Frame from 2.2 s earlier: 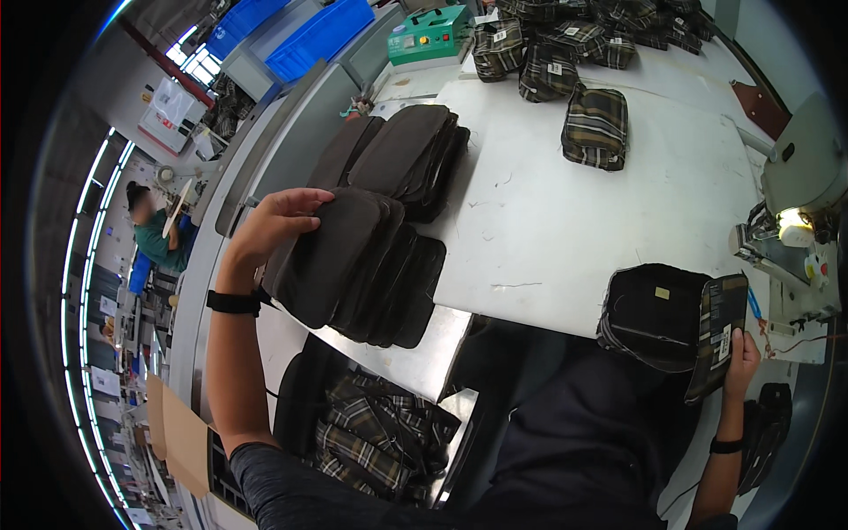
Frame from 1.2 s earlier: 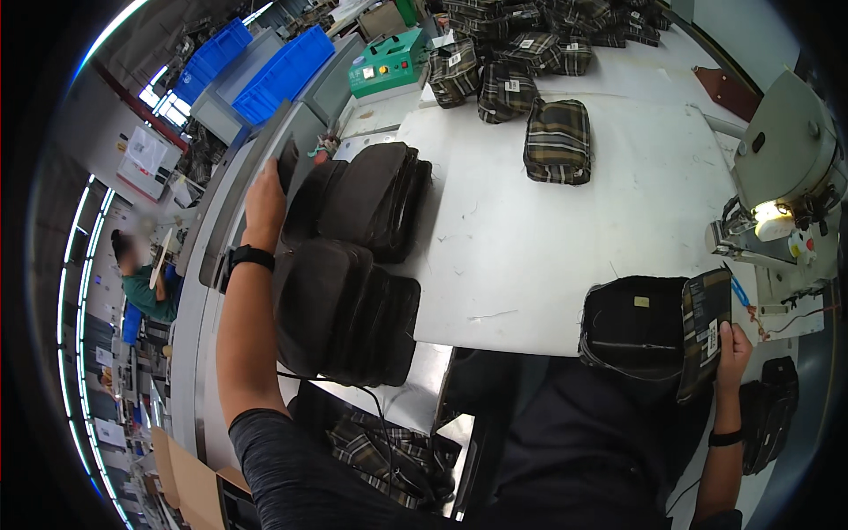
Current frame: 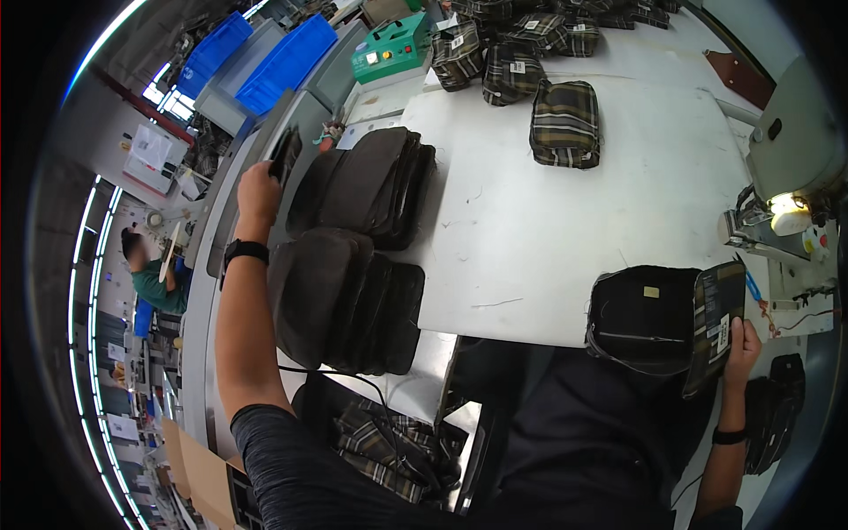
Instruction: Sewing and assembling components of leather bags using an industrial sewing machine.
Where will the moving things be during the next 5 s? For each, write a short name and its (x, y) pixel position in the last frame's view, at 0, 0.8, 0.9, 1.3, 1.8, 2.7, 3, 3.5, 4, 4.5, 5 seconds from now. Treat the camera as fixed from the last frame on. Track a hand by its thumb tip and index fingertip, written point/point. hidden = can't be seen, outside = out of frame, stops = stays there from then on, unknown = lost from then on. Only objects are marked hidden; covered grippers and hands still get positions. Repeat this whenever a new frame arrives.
bunch of dark-lined plaid panels: (285, 156) (325, 168) (324, 166) (331, 168) (249, 153) (513, 262) stops
bunch of dark-lined plaid panels: hidden hidden hidden hidden hidden hidden hidden (302, 163) (326, 183) (314, 176) (336, 113)
left hand: (269, 173)/(271, 161) (308, 186)/(333, 168) (304, 187)/(324, 171) (319, 187)/(329, 171) (231, 161)/(217, 122) (392, 225)/(406, 183) (307, 183)/(307, 175) (291, 180)/(296, 162) (326, 206)/(310, 201) (296, 189)/(290, 187) (292, 136)/(301, 121)

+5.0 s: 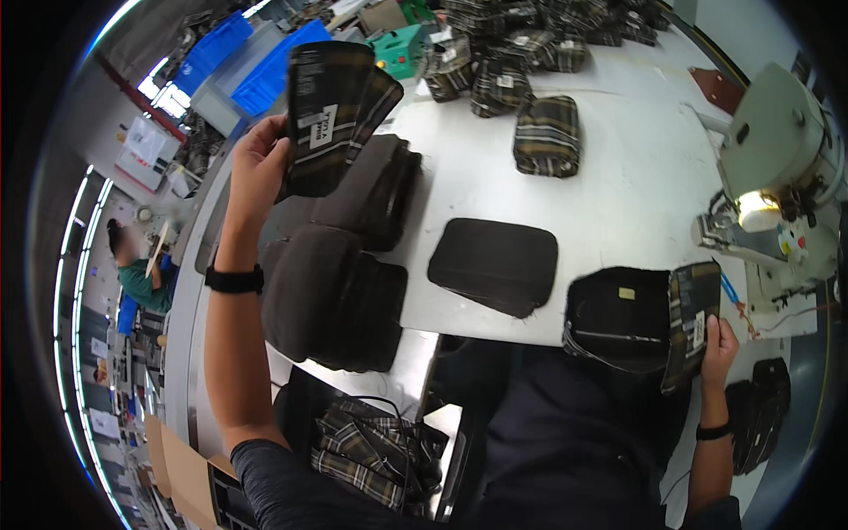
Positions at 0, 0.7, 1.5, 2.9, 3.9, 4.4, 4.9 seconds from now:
bunch of dark-lined plaid panels: (334, 117) (491, 252) stops
bunch of dark-lined plaid panels: hidden hidden hidden hidden (304, 198) (313, 189) (283, 184)
left hand: (291, 135)/(300, 122) (455, 263)/(463, 255) (457, 259)/(463, 251) (482, 267)/(487, 261) (418, 224)/(407, 201) (309, 221)/(286, 218) (247, 177)/(243, 179)

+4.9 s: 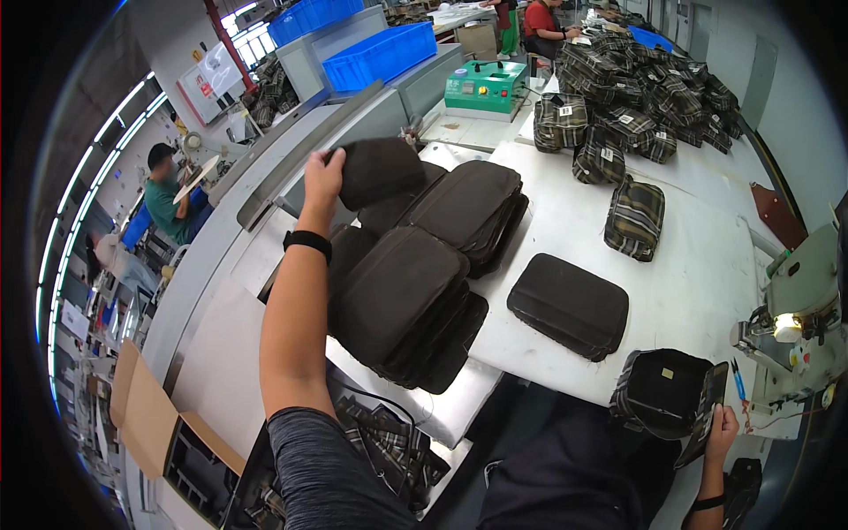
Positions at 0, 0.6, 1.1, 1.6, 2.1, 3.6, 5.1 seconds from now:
bunch of dark-lined plaid panels: (379, 172) (401, 195) (409, 146) (401, 190) (404, 190) (585, 242) (569, 307)
left hand: (341, 149)/(334, 149) (370, 212)/(354, 214) (373, 145)/(372, 152) (370, 205)/(358, 214) (376, 214)/(358, 216) (557, 179)/(558, 172) (403, 206)/(371, 204)

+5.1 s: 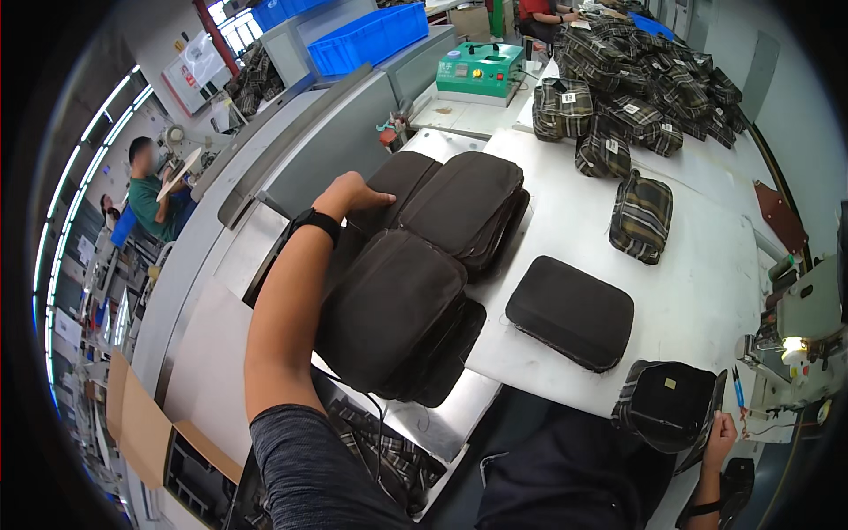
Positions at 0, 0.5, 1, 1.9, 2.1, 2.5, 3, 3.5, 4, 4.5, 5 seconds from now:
bunch of dark-lined plaid panels: (395, 189) (395, 189) (397, 189) (393, 190) (392, 188) (390, 182) (390, 190) (394, 168) (392, 185) (392, 189) (398, 173)
left hand: (392, 201)/(357, 198) (383, 200)/(360, 188) (382, 197)/(361, 197) (371, 207)/(350, 207) (370, 195)/(355, 191) (371, 180)/(356, 182) (370, 201)/(347, 194) (374, 159)/(360, 153) (370, 200)/(356, 195) (371, 202)/(348, 204) (377, 169)/(370, 171)

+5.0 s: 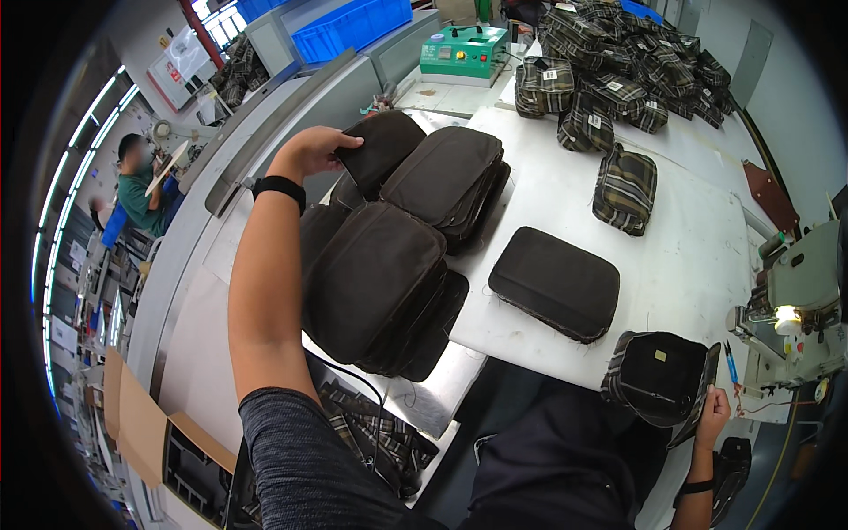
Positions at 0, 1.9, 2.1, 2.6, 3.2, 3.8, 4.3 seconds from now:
bunch of dark-lined plaid panels: (379, 150) (468, 83) (561, 193) (550, 272) (557, 280) stops
left hand: (359, 147)/(352, 151) (394, 35)/(402, 44) (522, 118)/(513, 123) (526, 233)/(512, 218) (359, 181)/(341, 180) (368, 198)/(339, 186) (361, 178)/(346, 184)

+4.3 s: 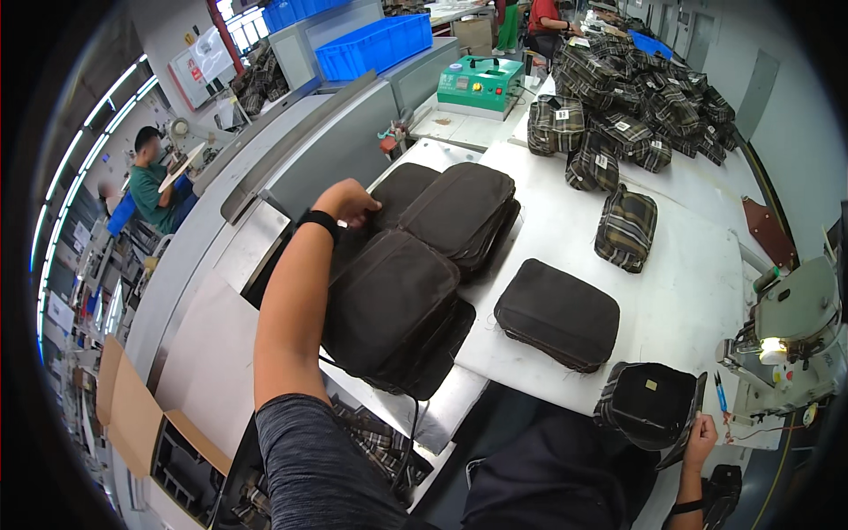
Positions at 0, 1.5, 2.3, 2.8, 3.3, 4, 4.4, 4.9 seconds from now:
plaid fabric panel with white label: (688, 419) (685, 422) (686, 421) (690, 416) (696, 406) (651, 386) (648, 389) (625, 370)
bunch of dark-lined plaid panels: (399, 195) (399, 195) (399, 195) hidden hidden hidden (406, 193) (388, 167)
left hand: (379, 203)/(363, 208) (374, 203)/(364, 203) (368, 209)/(355, 211) (344, 202)/(333, 206) (336, 201)/(333, 201) (354, 226)/(341, 222) (366, 237)/(351, 233) (386, 191)/(385, 195)
right hand: (699, 415)/(694, 428) (697, 417)/(692, 427) (697, 417)/(692, 426) (702, 412)/(697, 418) (719, 409)/(711, 406) (670, 398)/(673, 378) (661, 388)/(661, 371) (503, 225)/(506, 195)

